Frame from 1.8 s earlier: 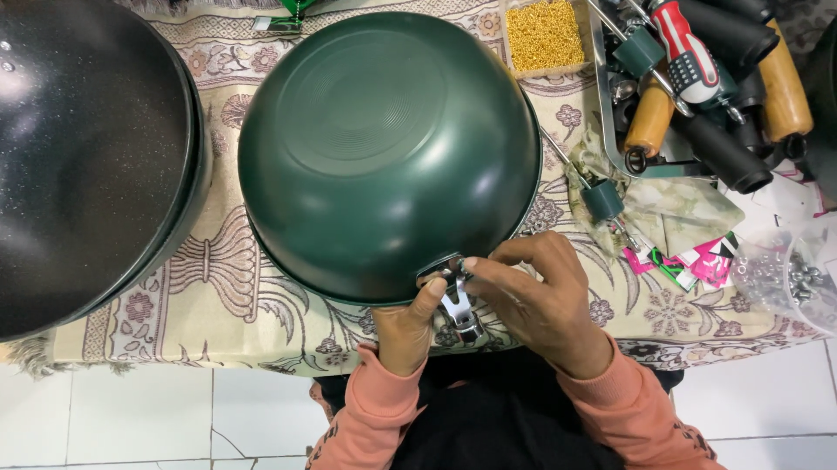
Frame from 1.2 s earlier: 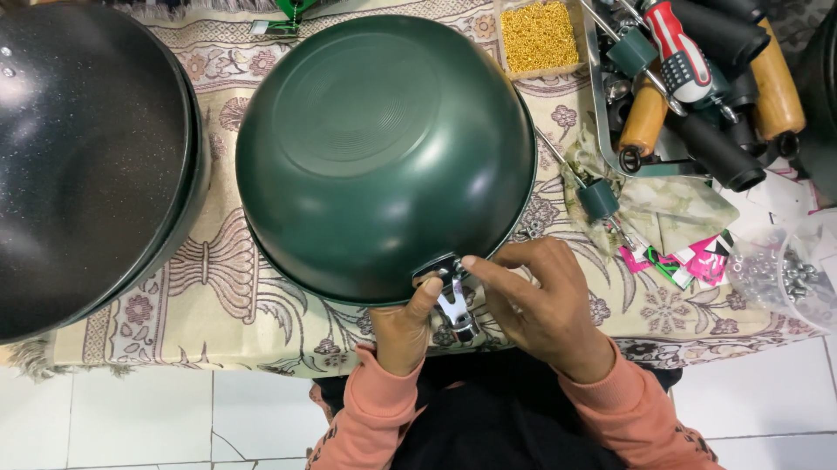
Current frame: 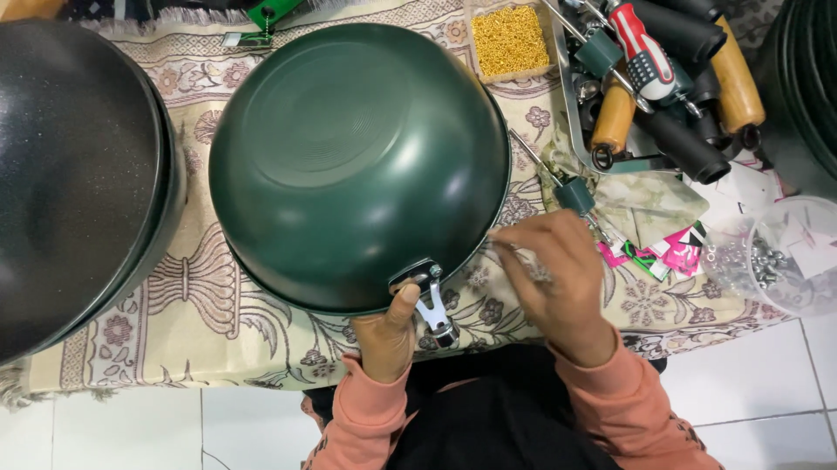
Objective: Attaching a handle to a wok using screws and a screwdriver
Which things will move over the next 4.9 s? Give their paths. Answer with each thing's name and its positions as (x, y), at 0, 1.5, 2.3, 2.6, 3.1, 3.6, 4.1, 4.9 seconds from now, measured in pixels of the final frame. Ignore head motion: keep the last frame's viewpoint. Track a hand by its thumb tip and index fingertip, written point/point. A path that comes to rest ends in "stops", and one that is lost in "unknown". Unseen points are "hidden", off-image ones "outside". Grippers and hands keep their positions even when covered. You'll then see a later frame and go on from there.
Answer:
left hand: (415, 283)/(389, 250) (401, 285)/(369, 258) (396, 285)/(358, 261) (399, 284)/(361, 260) (411, 280)/(367, 256) (409, 274)/(370, 246) (411, 282)/(368, 250) (421, 282)/(377, 248)
right hand: (499, 241)/(494, 235) (422, 263)/(416, 245) (411, 258)/(401, 232) (410, 262)/(399, 233) (431, 290)/(417, 259) (451, 288)/(438, 253) (527, 232)/(518, 220) (504, 248)/(501, 244)

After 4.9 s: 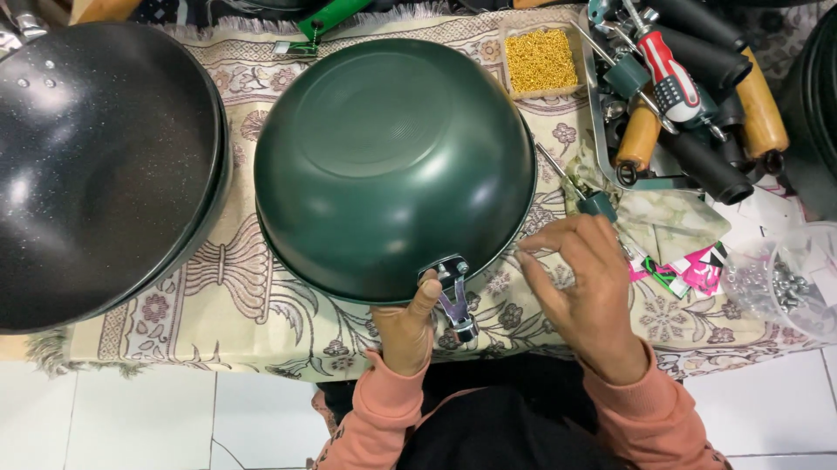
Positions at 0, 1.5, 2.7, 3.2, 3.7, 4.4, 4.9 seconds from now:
right hand: (524, 247)/(521, 243) (439, 268)/(437, 265) (433, 274)/(441, 266) (436, 284)/(433, 263) (445, 291)/(450, 268) (445, 286)/(442, 264) (450, 274)/(442, 265)

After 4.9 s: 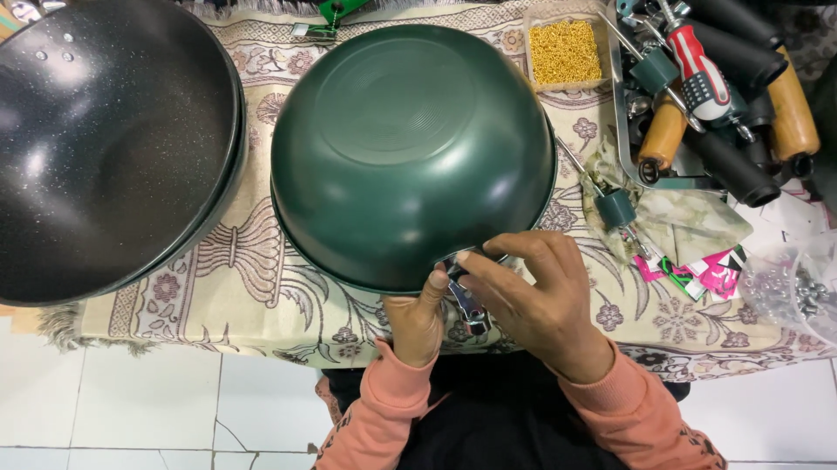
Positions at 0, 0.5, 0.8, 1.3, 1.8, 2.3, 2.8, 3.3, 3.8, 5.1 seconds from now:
metal handle bracket: (464, 296) (471, 296) (464, 290) (452, 278) (465, 277) (463, 279) (463, 283) (467, 283) (469, 294) (470, 294)
small silver nut: hidden hidden (476, 257) (465, 243) (477, 242) (474, 244) (475, 249) (480, 250) (481, 264) (481, 265)
small silver nut: (459, 262) (460, 263) (454, 258) (439, 241) (451, 241) (450, 241) (450, 245) (457, 249) (460, 265) (461, 266)
left hand: (444, 267)/(415, 230) (438, 271)/(409, 232) (431, 273)/(402, 240) (411, 261)/(389, 226) (422, 257)/(409, 223) (422, 260)/(412, 229) (422, 262)/(408, 231) (427, 269)/(415, 236) (435, 280)/(421, 262) (433, 285)/(418, 259)
right hand: (472, 268)/(464, 259) (475, 257)/(465, 262) (583, 213)/(578, 208) (547, 237)/(557, 233) (529, 239)/(542, 234) (447, 243)/(441, 214) (434, 238)/(426, 204) (463, 264)/(453, 227) (497, 291)/(493, 291) (544, 267)/(550, 262)

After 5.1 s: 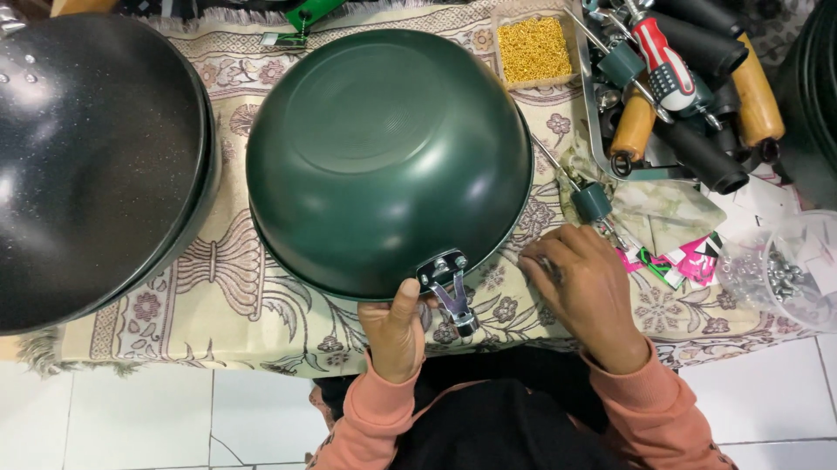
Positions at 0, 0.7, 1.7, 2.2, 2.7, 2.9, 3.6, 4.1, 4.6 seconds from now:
metal handle bracket: (451, 291) (454, 305) (462, 315) (461, 313) (464, 313) (466, 316) (464, 313) (469, 318) (468, 318)
left hand: (414, 284)/(398, 259) (429, 275)/(408, 247) (423, 279)/(409, 254) (421, 275)/(397, 240) (426, 280)/(406, 249) (427, 280)/(408, 251) (434, 284)/(411, 254) (409, 281)/(395, 250) (413, 281)/(405, 252)
right hand: (521, 260)/(527, 254) (436, 287)/(427, 288) (425, 282)/(427, 287) (422, 286)/(429, 287) (420, 282)/(425, 280) (422, 277)/(424, 280) (427, 276)/(433, 279) (425, 276)/(429, 284) (415, 287)/(425, 285)

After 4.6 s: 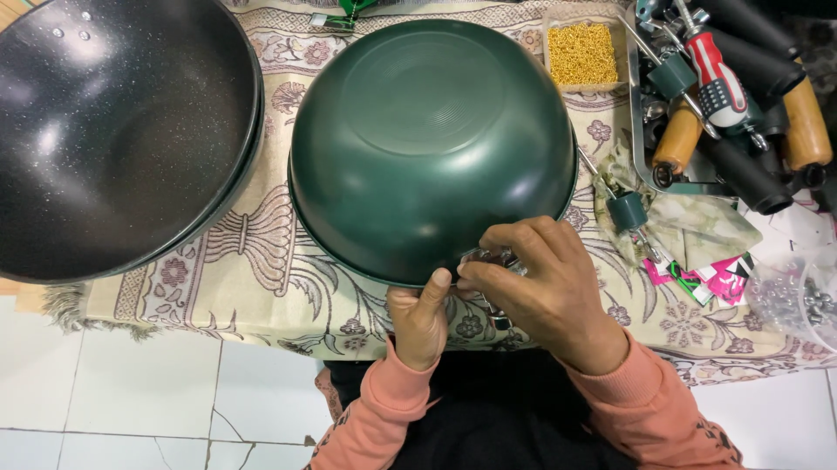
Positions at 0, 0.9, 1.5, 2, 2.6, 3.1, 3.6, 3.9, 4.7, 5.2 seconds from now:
metal handle bracket: (497, 313) (500, 312) (498, 309) (497, 306) (501, 316) (502, 317) (500, 314) (500, 312) (497, 311) (488, 291)
right hand: (458, 274)/(467, 273) (455, 283)/(464, 273) (463, 271)/(476, 275) (472, 282)/(480, 274) (464, 276)/(467, 272) (458, 280)/(473, 268) (468, 276)/(476, 271) (467, 270)/(478, 275) (475, 263)/(479, 273) (500, 259)/(495, 256)

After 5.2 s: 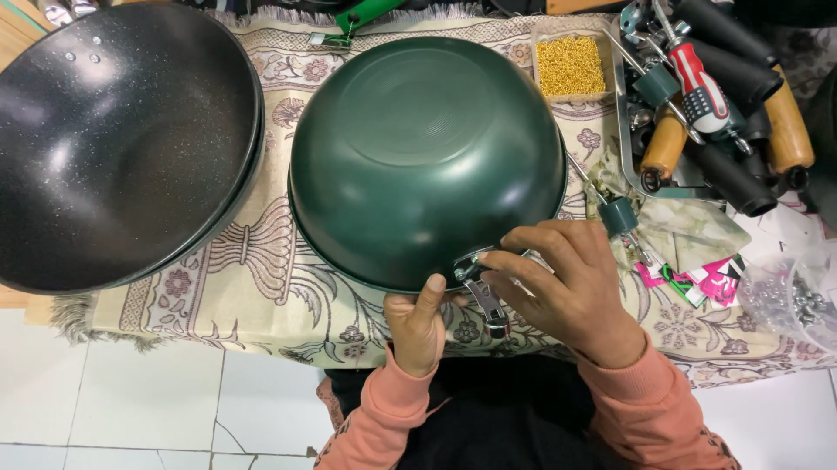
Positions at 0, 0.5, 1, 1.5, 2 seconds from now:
green wok: (426, 164) (426, 165) (426, 165) (426, 167) (444, 179)
metal handle bracket: (483, 295) (483, 298) (492, 317) (477, 291) (477, 313)
small silver nut: hidden hidden hidden (486, 259) (487, 280)
small silver nut: hidden hidden hidden (468, 259) (465, 280)
small silver nut: (460, 273) (461, 273) (460, 269) (451, 274) (450, 296)
left hand: (439, 276)/(436, 254) (438, 276)/(433, 251) (437, 278)/(433, 252) (419, 273)/(421, 245) (421, 297)/(404, 258)
right hand: (489, 262)/(484, 259) (478, 260)/(483, 260) (464, 268)/(463, 275) (564, 245)/(607, 196) (535, 256)/(530, 203)

